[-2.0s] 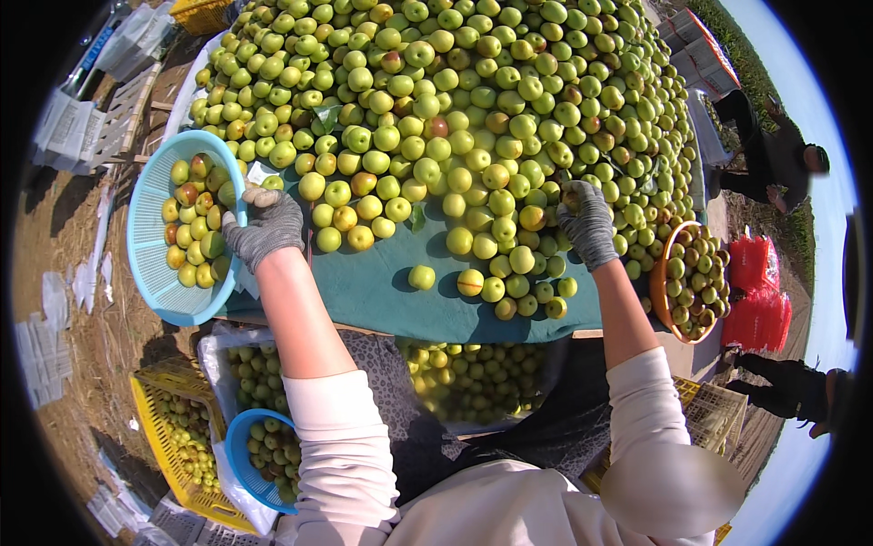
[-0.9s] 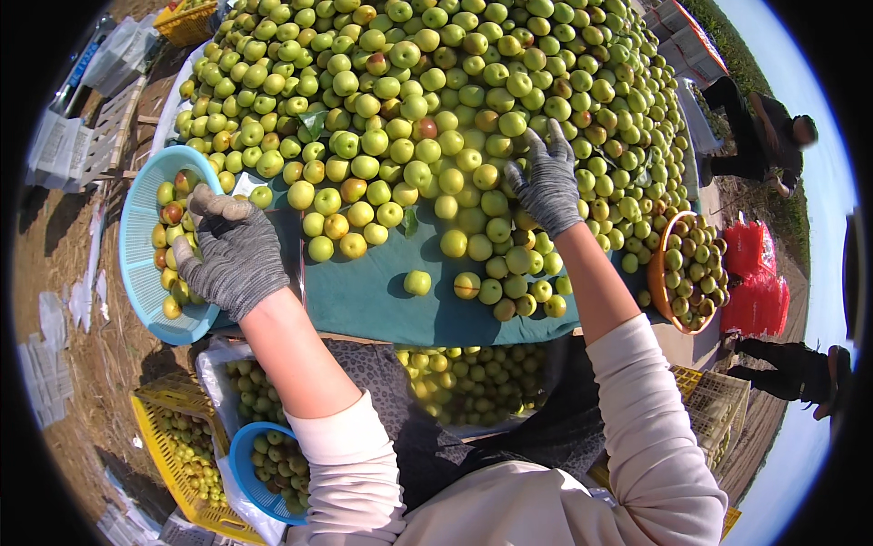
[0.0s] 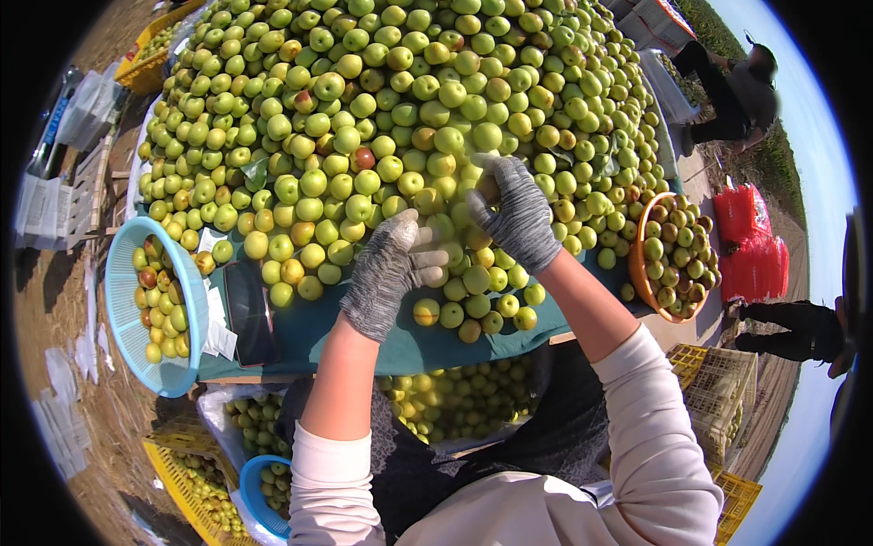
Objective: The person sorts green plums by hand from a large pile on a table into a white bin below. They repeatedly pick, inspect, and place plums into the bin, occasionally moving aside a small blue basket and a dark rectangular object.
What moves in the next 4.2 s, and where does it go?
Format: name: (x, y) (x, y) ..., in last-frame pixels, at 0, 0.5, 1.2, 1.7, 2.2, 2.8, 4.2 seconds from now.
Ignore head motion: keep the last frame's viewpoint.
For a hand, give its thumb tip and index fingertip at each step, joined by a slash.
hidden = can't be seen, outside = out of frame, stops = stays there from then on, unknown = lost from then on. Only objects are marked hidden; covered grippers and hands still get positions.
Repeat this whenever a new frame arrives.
left hand: (408, 224)/(417, 217) (134, 299)/(142, 259) (258, 215)/(281, 192) (364, 212)/(380, 203) (140, 321)/(145, 265) (291, 209)/(317, 192) (342, 201)/(358, 191)
right hand: (472, 196)/(479, 160) (553, 143)/(561, 125) (527, 140)/(538, 119) (432, 205)/(428, 159) (500, 95)/(500, 69) (513, 134)/(515, 111) (359, 106)/(362, 84)

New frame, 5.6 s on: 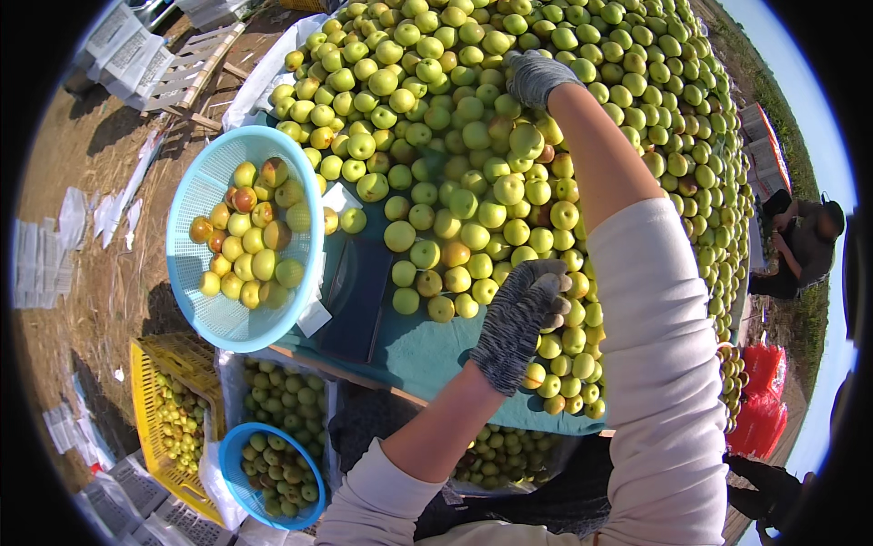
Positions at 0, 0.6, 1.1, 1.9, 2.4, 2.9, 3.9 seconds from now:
left hand: (559, 283)/(563, 274) (512, 248)/(510, 240) (246, 253)/(269, 212) (449, 211)/(463, 204) (458, 218)/(477, 211) (484, 227)/(498, 220) (217, 270)/(259, 213)
right hand: (515, 84)/(510, 67) (554, 220)/(550, 190) (568, 241)/(573, 213) (575, 166)/(571, 137) (598, 241)/(598, 217) (520, 310)/(521, 299) (627, 236)/(644, 213)

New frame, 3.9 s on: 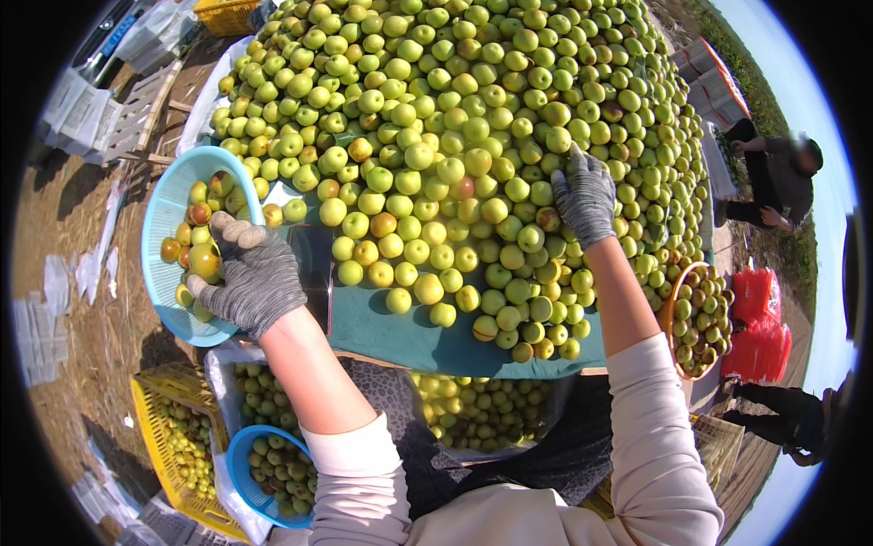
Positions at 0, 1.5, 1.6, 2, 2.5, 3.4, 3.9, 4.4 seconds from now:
left hand: (185, 275)/(210, 217) (384, 195)/(417, 187) (385, 196)/(420, 187) (397, 194)/(424, 192) (413, 200)/(439, 197) (436, 209)/(454, 208) (442, 211)/(460, 208) (480, 215)/(488, 211)
right hand: (561, 171)/(574, 146) (572, 165)/(580, 147) (574, 178)/(579, 161) (654, 125)/(665, 126) (628, 169)/(640, 151) (625, 144)/(634, 139) (627, 185)/(626, 179) (631, 232)/(633, 209)

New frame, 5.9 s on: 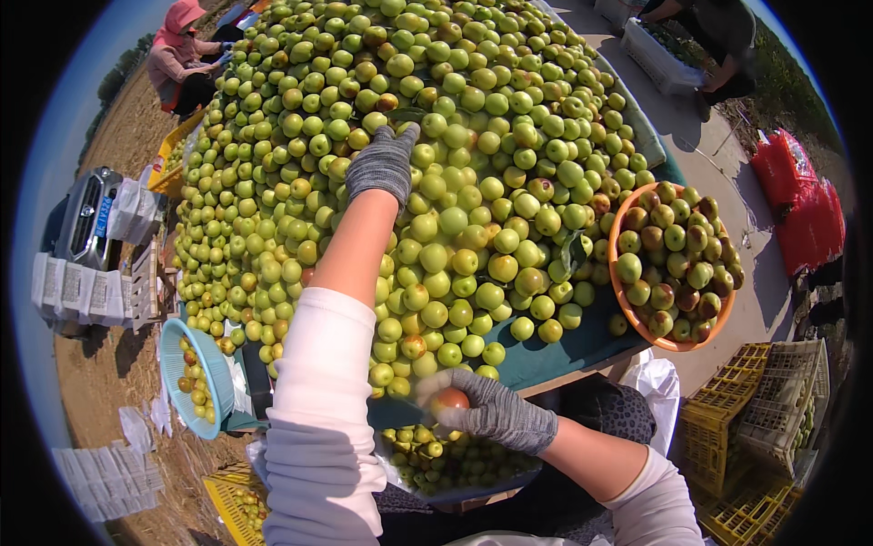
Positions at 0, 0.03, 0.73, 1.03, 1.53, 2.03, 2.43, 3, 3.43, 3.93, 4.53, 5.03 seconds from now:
red and green plum: (449, 401) (448, 402) (470, 355) (461, 404) (484, 430) (345, 543) (314, 527) hidden hidden hidden hidden hidden
handful of small yellow-green plums: hidden hidden (254, 368) (238, 499) hidden hidden hidden hidden hidden hidden hidden hidden
left hand: (391, 164)/(408, 130) (392, 156)/(412, 124) (251, 353)/(248, 336) (216, 494)/(226, 490) (230, 536)/(233, 530) outside/(327, 545) (318, 528)/(305, 527) (306, 432)/(282, 414) (395, 387)/(378, 340) (383, 369)/(383, 327) (393, 356)/(384, 320) (398, 336)/(392, 315)
right hand: (438, 415)/(423, 391) (439, 416)/(423, 394) (444, 376)/(445, 338) (438, 424)/(441, 412) (470, 427)/(468, 416) outside/(324, 520) (465, 450)/(458, 429) (479, 356)/(472, 329) (447, 320)/(434, 299) (430, 329)/(414, 312) (441, 322)/(443, 305) (518, 276)/(533, 250)

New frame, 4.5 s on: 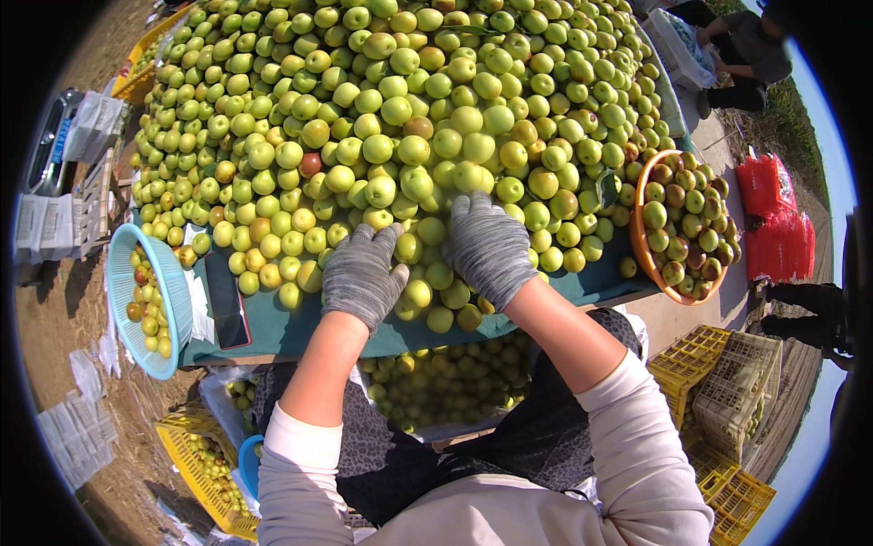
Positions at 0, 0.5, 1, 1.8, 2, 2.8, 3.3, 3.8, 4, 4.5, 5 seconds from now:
yellow-green plum: hidden hidden hidden (291, 229) (252, 232) (348, 245) (345, 283) (353, 308) (346, 306) (193, 363) hidden
olive green plum: hidden hidden hidden hidden hidden hidden hidden hidden (541, 154) (529, 288) (504, 294)
left hand: (398, 268)/(392, 225) (418, 242)/(415, 217) (439, 251)/(436, 220) (263, 203)/(288, 197) (224, 205)/(247, 200) (332, 219)/(355, 213) (340, 252)/(351, 245) (357, 281)/(354, 263) (344, 275)/(344, 261) (173, 361)/(169, 342) (231, 382)/(215, 372)
right hand: (461, 233)/(464, 215) (547, 199)/(566, 177) (554, 151)/(527, 153) (463, 248)/(469, 217) (473, 236)/(466, 216) (623, 368)/(630, 369) (543, 182)/(550, 159) (522, 150)/(535, 132) (527, 162)/(546, 139) (527, 278)/(518, 259) (501, 277)/(482, 270)

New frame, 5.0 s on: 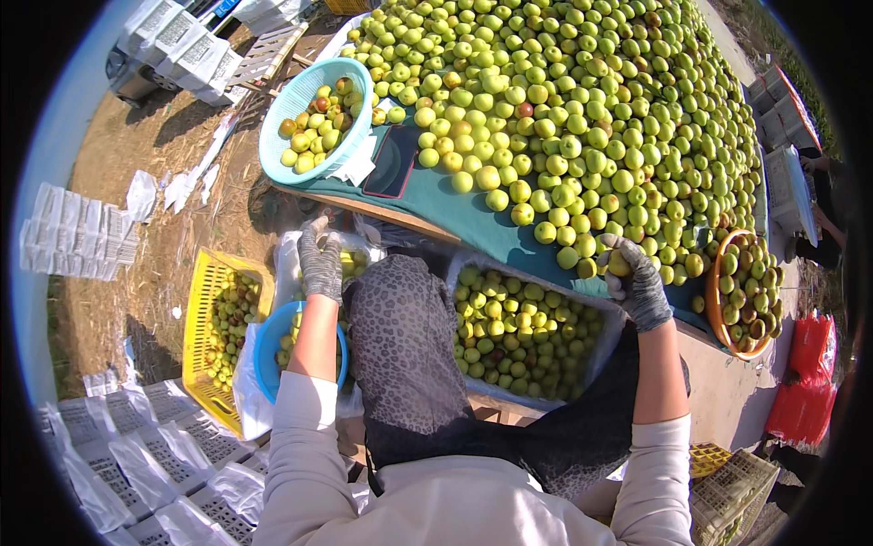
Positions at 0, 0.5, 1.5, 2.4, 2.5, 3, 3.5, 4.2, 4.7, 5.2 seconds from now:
light green plum: hidden hidden hidden hidden hidden hidden hidden (558, 158) (576, 180) (554, 168)
left hand: (334, 235)/(325, 219) (540, 267)/(541, 241) (560, 232)/(578, 188) (568, 203)/(581, 163) (569, 195)/(583, 152) (564, 199)/(574, 150) (564, 190)/(569, 148) (554, 169)/(557, 140) (591, 194)/(584, 169) (555, 145)/(570, 157)
right hand: (624, 243)/(607, 240) (594, 291)/(562, 257) (621, 212)/(638, 182) (661, 198)/(669, 188) (653, 195)/(662, 178) (636, 196)/(651, 191) (636, 181)/(656, 163) (609, 176)/(614, 165) (612, 164)/(600, 166) (639, 180)/(646, 165)

